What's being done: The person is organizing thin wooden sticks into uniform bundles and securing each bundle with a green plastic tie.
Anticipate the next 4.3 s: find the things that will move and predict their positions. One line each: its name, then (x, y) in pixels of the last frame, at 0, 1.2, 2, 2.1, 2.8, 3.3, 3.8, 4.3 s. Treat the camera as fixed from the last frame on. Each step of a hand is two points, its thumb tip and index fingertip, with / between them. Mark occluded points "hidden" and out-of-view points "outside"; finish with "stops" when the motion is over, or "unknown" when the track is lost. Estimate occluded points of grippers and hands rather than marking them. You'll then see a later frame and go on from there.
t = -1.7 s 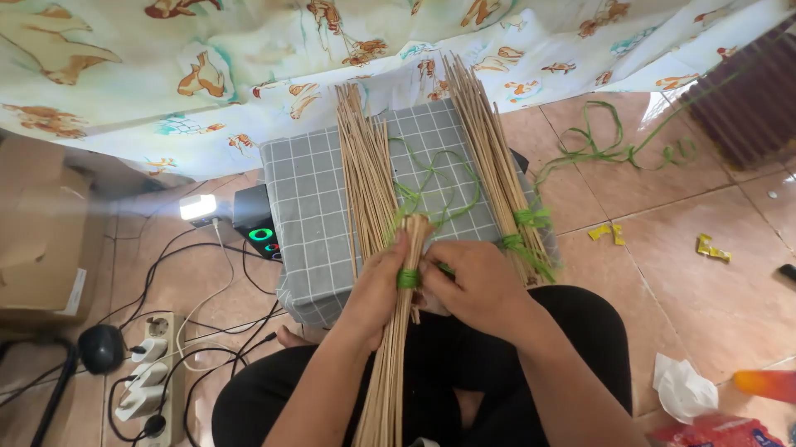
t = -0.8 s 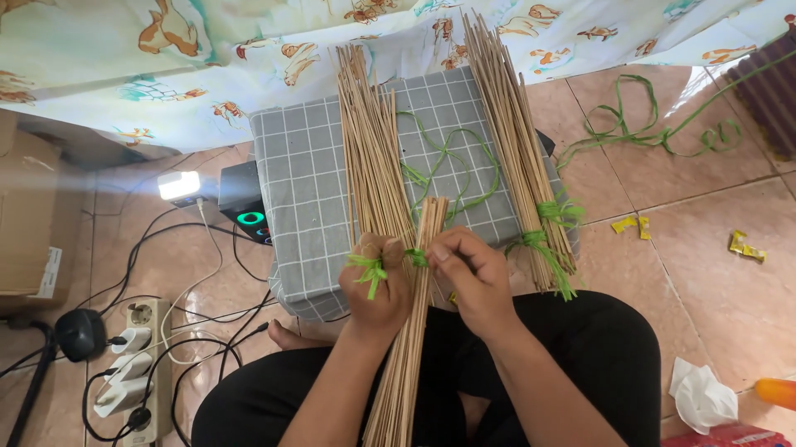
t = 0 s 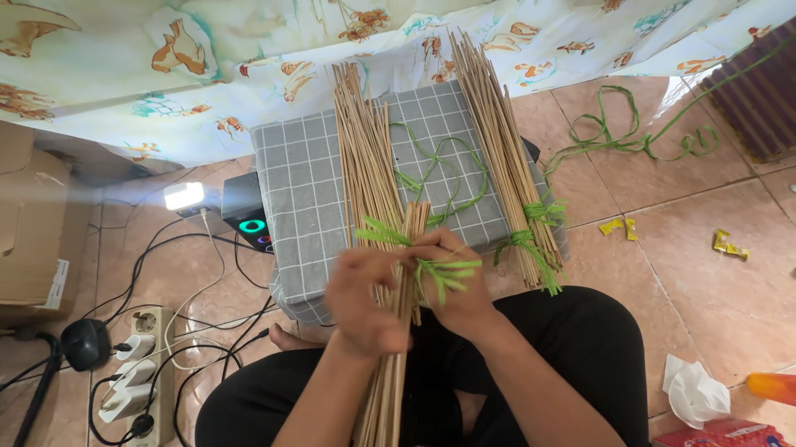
bundle of thin wooden sticks: (393, 341) (398, 335) (395, 330) (395, 330) (389, 332) (385, 331) (381, 334) (555, 135)
left hand: (407, 354)/(404, 262) (424, 261)/(422, 261) (405, 256)/(420, 253) (402, 255)/(416, 259) (407, 246)/(412, 253) (385, 239)/(391, 238) (372, 243)/(387, 216) (301, 220)/(308, 197)
right hand: (401, 263)/(398, 257) (428, 224)/(425, 256) (430, 258)/(447, 197) (424, 252)/(446, 212) (422, 252)/(416, 259) (436, 265)/(443, 283) (389, 284)/(380, 278) (613, 255)/(625, 232)

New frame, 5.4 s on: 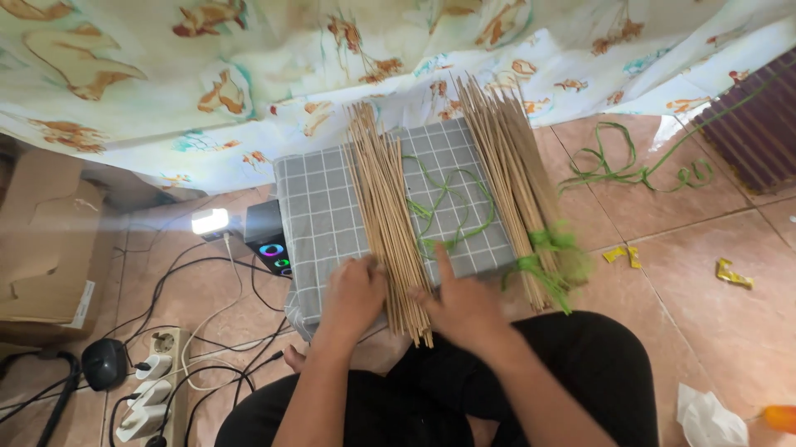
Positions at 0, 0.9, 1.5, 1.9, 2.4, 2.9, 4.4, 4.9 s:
bundle of thin wooden sticks: (537, 186) (537, 186) (537, 186) (537, 186) (537, 186) (566, 197) (500, 163) (513, 172)
bundle of thin wooden sticks: (389, 226) (396, 226) (367, 225) (391, 227) (379, 160) (337, 128) (339, 131) (458, 125)
green plastic tie: (563, 246) (563, 246) (563, 246) (563, 246) (563, 246) (602, 251) (530, 239) (542, 242)
left hand: (381, 267)/(374, 264) (389, 263)/(381, 258) (389, 265)/(392, 257) (410, 289)/(412, 276) (386, 250)/(388, 237) (375, 214)/(366, 206) (392, 218)/(365, 232) (436, 263)/(411, 252)
right hand: (412, 286)/(439, 247) (412, 314)/(418, 255) (421, 324)/(411, 285) (391, 228)/(382, 221) (454, 224)/(429, 193) (584, 259)/(611, 230) (508, 228)/(532, 195) (389, 224)/(380, 185)

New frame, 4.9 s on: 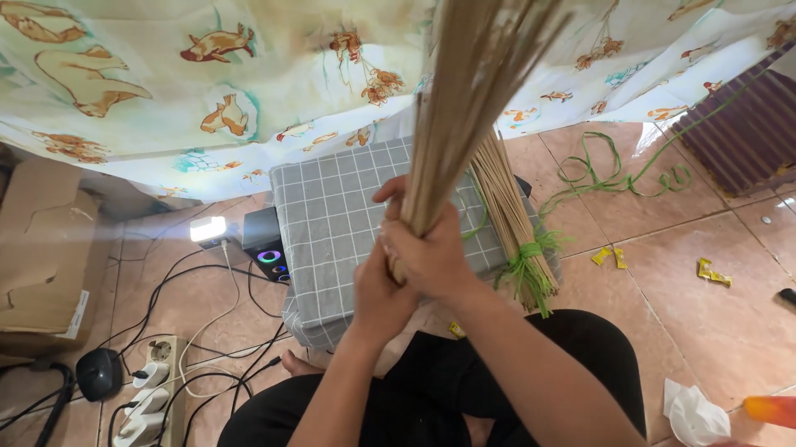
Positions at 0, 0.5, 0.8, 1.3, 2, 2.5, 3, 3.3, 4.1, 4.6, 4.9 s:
bundle of thin wooden sticks: (445, 143) (369, 163) (365, 173) (425, 173) (363, 192) (363, 187) (373, 189) (335, 185) (279, 179) (259, 203) (310, 213)
green plastic tie: (473, 214) (473, 214) (473, 214) (440, 232) (427, 228) (427, 228) (420, 229) stops
left hand: (430, 269)/(406, 259) (397, 221)/(388, 231) (404, 234)/(394, 244) (411, 269)/(400, 279) (379, 248)/(379, 264) (378, 247)/(380, 266) (393, 250)/(391, 265) (359, 238)/(359, 260) (367, 232)/(374, 253) (348, 235)/(376, 271) (404, 268)/(316, 226)
right hand: (385, 232)/(377, 196) (473, 228)/(462, 210) (459, 238)/(447, 221) (446, 258)/(430, 244) (398, 350)/(388, 305) (404, 363)/(412, 355) (420, 265)/(412, 262) (449, 235)/(441, 238) (431, 250)/(421, 245) (387, 319)/(394, 306) (434, 292)/(447, 276)

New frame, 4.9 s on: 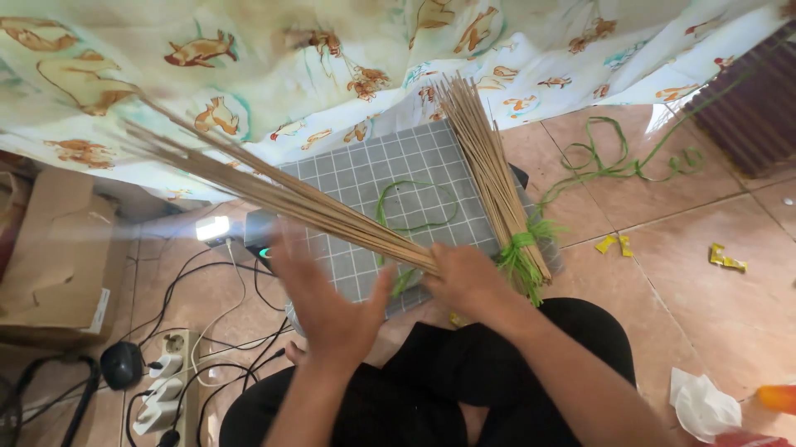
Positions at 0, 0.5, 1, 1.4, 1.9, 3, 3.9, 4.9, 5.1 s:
bundle of thin wooden sticks: (305, 209) (221, 361) (340, 416) (345, 409) (358, 432) (187, 373) (201, 369) (246, 418) (226, 429)
green plastic tie: (410, 217) (415, 222) (404, 234) (401, 243) (407, 251) (426, 311) (467, 369) (480, 379) (433, 333)
left hand: (391, 259)/(300, 221) (380, 301)/(366, 299) (446, 347)/(435, 324) (429, 342)/(416, 349) (442, 367)/(443, 365) (376, 341)/(379, 350) (407, 353)/(395, 356) (435, 375)/(424, 372) (399, 344)/(388, 347)
right hand: (428, 283)/(441, 267) (489, 247)/(448, 239) (419, 297)/(416, 283) (442, 333)/(445, 274) (458, 352)/(453, 331) (460, 323)/(458, 321) (515, 360)/(484, 348) (469, 330)/(461, 321) (443, 404)/(436, 409)

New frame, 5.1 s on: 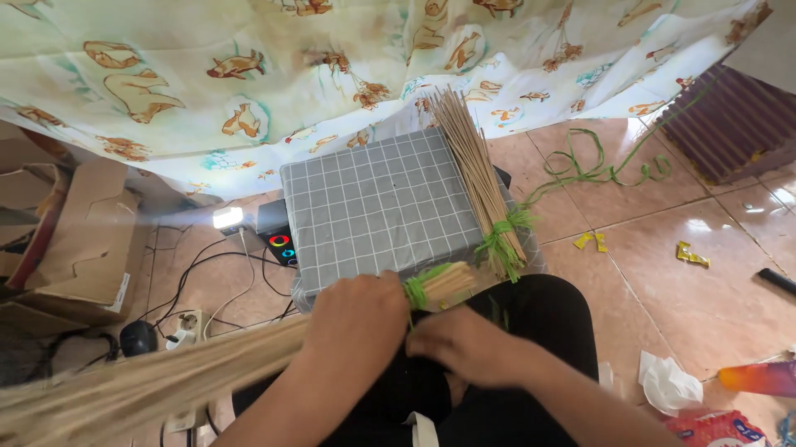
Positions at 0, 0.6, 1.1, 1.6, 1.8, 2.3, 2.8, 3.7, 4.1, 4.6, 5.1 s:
bundle of thin wooden sticks: (243, 356) (250, 359) (386, 363) (397, 304) (395, 303) (393, 304) (392, 306) (385, 297) (382, 300) (390, 305) (393, 303)
green plastic tie: (417, 293) (394, 276) (409, 280) (410, 235) (405, 232) (396, 232) (397, 236) (398, 228) (393, 241) (398, 240) (408, 233)
left hand: (387, 298)/(378, 301) (387, 289)/(365, 289) (423, 300)/(399, 295) (421, 241)/(423, 228) (402, 218)/(420, 249) (386, 215)/(396, 234) (370, 220)/(384, 223) (386, 215)/(386, 232) (383, 224)/(392, 241) (393, 228)/(403, 241) (397, 233)/(403, 228)
right hand: (422, 349)/(417, 356) (427, 333)/(424, 329) (443, 308)/(442, 302) (422, 224)/(424, 239) (407, 222)/(410, 237) (400, 231)/(403, 244) (421, 227)/(400, 221) (392, 240)/(387, 240) (395, 242)/(382, 243) (396, 233)/(386, 233) (402, 220)/(400, 220)

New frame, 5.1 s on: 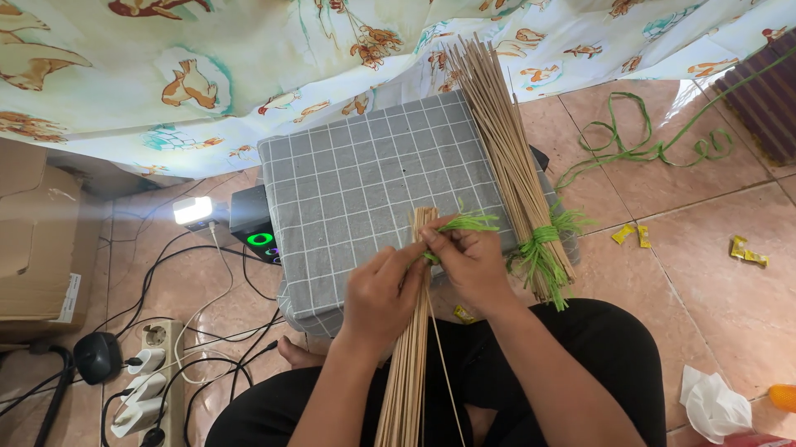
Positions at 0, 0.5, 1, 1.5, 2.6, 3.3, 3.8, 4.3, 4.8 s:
bundle of thin wooden sticks: (412, 345) (407, 348) (406, 344) (395, 345) (483, 321) (489, 169) (463, 154) (468, 174) (468, 174)
green plastic tie: (430, 252) (419, 260) (417, 256) (395, 257) (579, 146) (517, 274) (506, 259) (497, 247) (497, 247)
left hand: (418, 255)/(426, 248) (412, 266)/(419, 269) (416, 248)/(419, 251) (372, 236)/(375, 229) (449, 338)/(468, 325) (362, 246)/(362, 240) (411, 309)/(386, 233) (385, 287)/(381, 232) (378, 283)/(382, 231)
right hand: (422, 232)/(419, 231) (427, 252)/(444, 203) (431, 247)/(433, 267) (438, 252)/(452, 267) (573, 179)/(571, 158) (519, 284)/(531, 258) (468, 242)/(476, 246) (457, 309)/(458, 309) (469, 299)/(467, 272)

